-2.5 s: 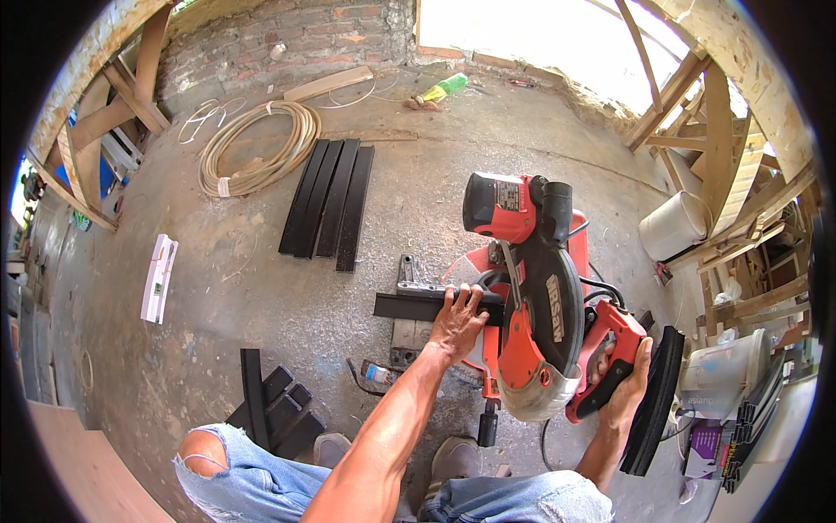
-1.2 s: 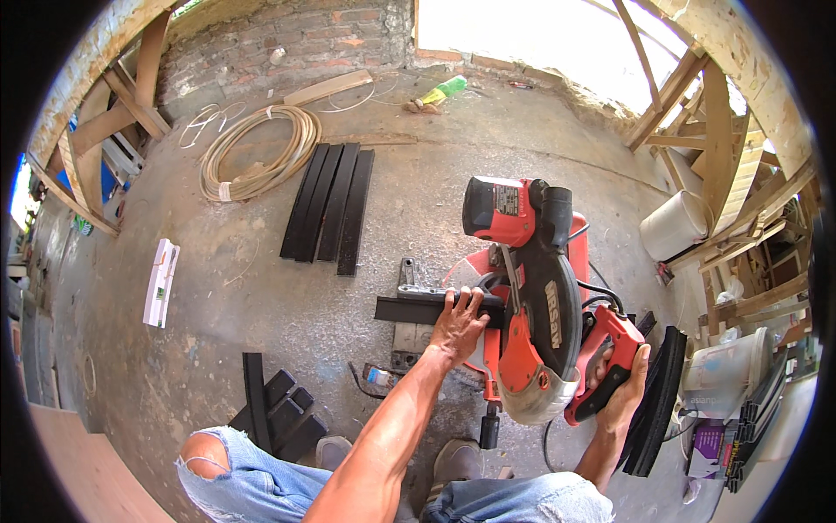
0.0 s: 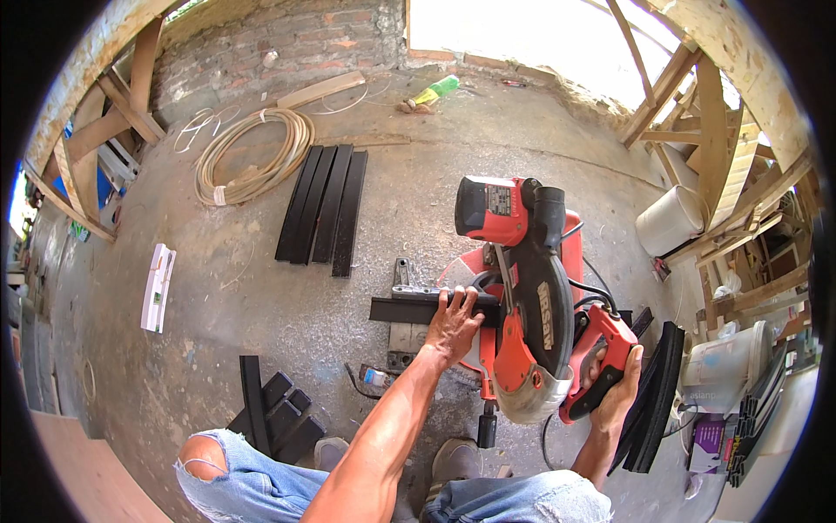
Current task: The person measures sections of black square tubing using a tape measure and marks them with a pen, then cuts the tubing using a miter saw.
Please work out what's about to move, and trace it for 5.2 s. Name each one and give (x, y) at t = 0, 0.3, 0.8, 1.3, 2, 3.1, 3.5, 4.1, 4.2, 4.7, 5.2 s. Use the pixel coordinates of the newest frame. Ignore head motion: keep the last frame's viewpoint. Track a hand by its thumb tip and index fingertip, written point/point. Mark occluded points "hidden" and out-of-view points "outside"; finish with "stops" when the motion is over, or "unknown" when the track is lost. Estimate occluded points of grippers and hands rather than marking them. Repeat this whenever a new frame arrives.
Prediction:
red and black miter saw: (533, 303) (534, 302) (533, 302) (532, 302) (531, 306) (542, 231) (556, 238) stops
long black square tube: (489, 312) (488, 314) (488, 314) (488, 314) (490, 313) (554, 311) stops
short black square tube: hidden hidden hidden hidden (426, 311) (424, 307) (396, 336) (572, 410) (602, 404) (620, 377) (620, 377)
left hand: (467, 328)/(477, 315) (468, 328)/(476, 315) (468, 328)/(477, 315) (468, 328)/(478, 314) (468, 329)/(478, 315) (375, 321)/(371, 280) (333, 329)/(358, 303) (443, 381)/(473, 367) (427, 364)/(455, 350) (414, 314)/(432, 281) (410, 303)/(416, 260)
right hand: (644, 349)/(602, 354) (645, 348)/(602, 355) (643, 353)/(600, 354) (641, 353)/(599, 357) (630, 372)/(587, 368) (647, 179)/(620, 185) (471, 387)/(498, 355) (537, 444)/(553, 437) (568, 431)/(578, 432) (566, 422)/(584, 419) (565, 383)/(570, 377)

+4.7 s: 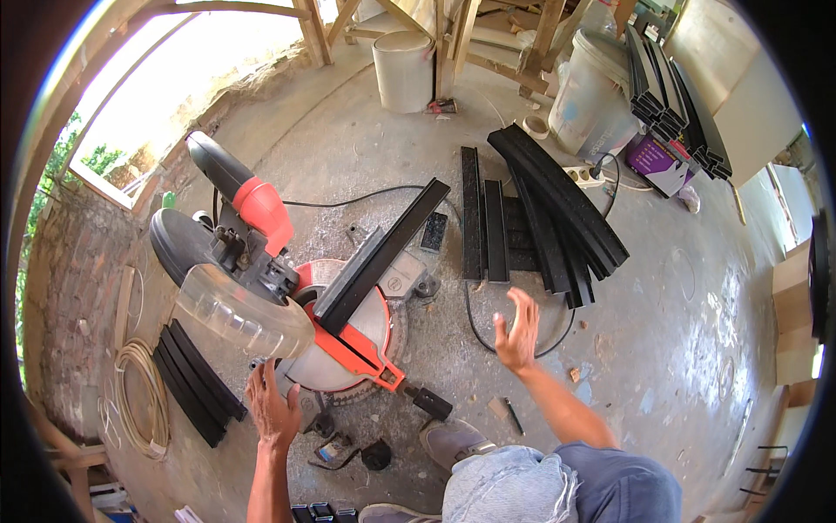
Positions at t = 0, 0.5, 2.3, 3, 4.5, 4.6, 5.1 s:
long black square tube: (385, 255) (385, 255) (268, 251) (243, 268) (172, 457) (163, 465) (145, 490)
black and yellow tape measure: (376, 455) (376, 455) hidden (178, 444) (206, 459) (198, 451) (192, 436)
left hand: (291, 390)/(270, 361) (287, 383)/(254, 357) (162, 372)/(151, 369) (172, 421)/(181, 413) (115, 496)/(124, 454) (116, 504)/(121, 464) outside/(122, 497)
right hand: (498, 315)/(512, 293) (455, 293)/(456, 282) (407, 437)/(377, 433) (202, 441)/(179, 398) (219, 456)/(207, 437) (219, 451)/(201, 430) (222, 440)/(187, 408)

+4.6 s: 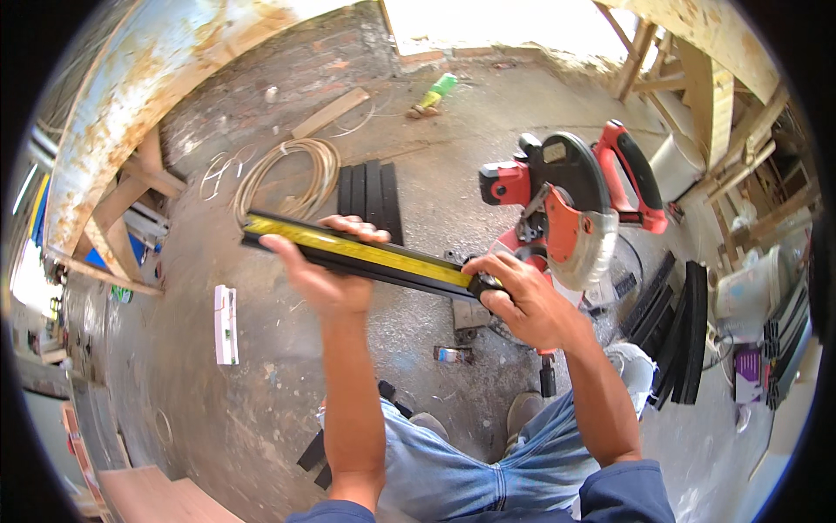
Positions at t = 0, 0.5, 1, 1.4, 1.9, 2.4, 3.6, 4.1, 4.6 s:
long black square tube: (366, 260) (348, 268) (344, 267) (343, 266) (343, 264) (343, 264) (341, 261) (417, 297) (445, 293)
black and yellow tape measure: (487, 288) (525, 280) (527, 276) (528, 276) (528, 276) (528, 278) (562, 341) (522, 374) (490, 396)
left hand: (259, 246)/(338, 226) (205, 263)/(262, 244) (206, 261)/(258, 246) (206, 263)/(258, 248) (206, 263)/(259, 246) (207, 263)/(262, 246) (215, 270)/(261, 252) (340, 289)/(379, 284) (359, 292)/(394, 282)
right hand: (492, 299)/(475, 273) (523, 297)/(509, 256) (528, 297)/(509, 254) (526, 297)/(510, 256) (527, 298)/(507, 254) (520, 293)/(510, 257) (561, 360)/(547, 337) (483, 371)/(487, 354) (505, 307)/(518, 298)

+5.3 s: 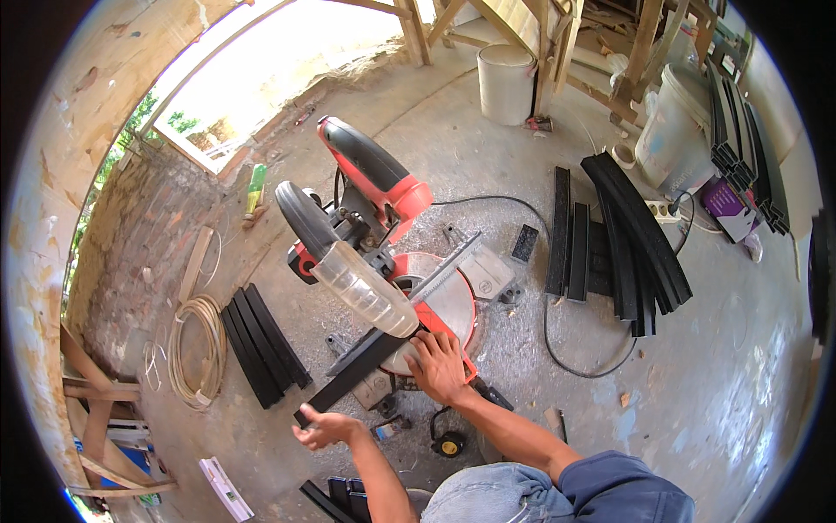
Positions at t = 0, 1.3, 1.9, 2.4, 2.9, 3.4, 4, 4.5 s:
red and black miter saw: (350, 246) (374, 283) (398, 294) (399, 292) (396, 294) (391, 299) (385, 295) (382, 297)
left hand: (305, 405)/(304, 422) (409, 344)/(399, 333) (414, 340)/(402, 328) (414, 341)/(402, 325) unknown
right hand: (410, 359)/(414, 339) (432, 222)/(417, 159) (492, 277)/(488, 210) (490, 270)/(481, 210) (486, 270)/(470, 212) (491, 225)/(471, 217) (480, 213)/(462, 211) (477, 215)/(455, 217)

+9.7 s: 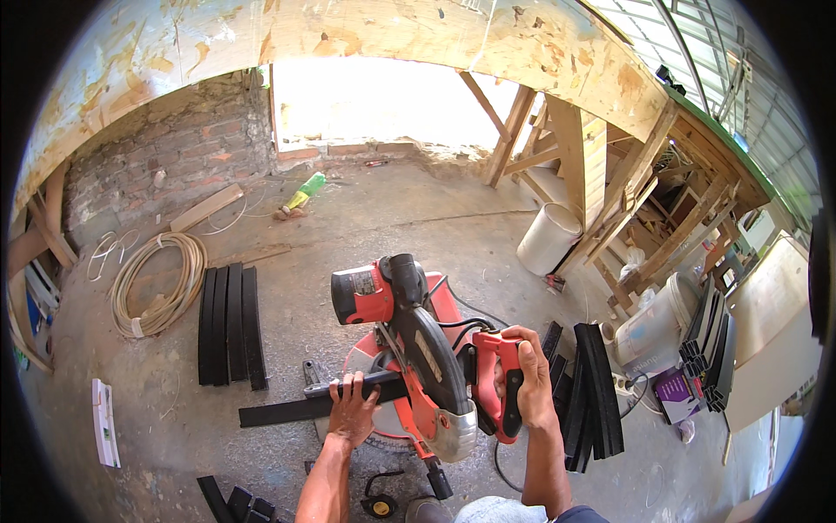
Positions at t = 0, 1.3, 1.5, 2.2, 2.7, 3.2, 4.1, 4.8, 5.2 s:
red and black miter saw: hidden (419, 358) (419, 360) (419, 364) (422, 360) (423, 357) (419, 356) (418, 326) (409, 300)
left hand: (376, 408)/(377, 388) (375, 408)/(376, 389) (375, 407)/(376, 390) (375, 408)/(377, 389) (375, 407)/(377, 387) (376, 408)/(377, 388) (374, 408)/(376, 388) (371, 408)/(368, 385) (277, 403)/(267, 425)

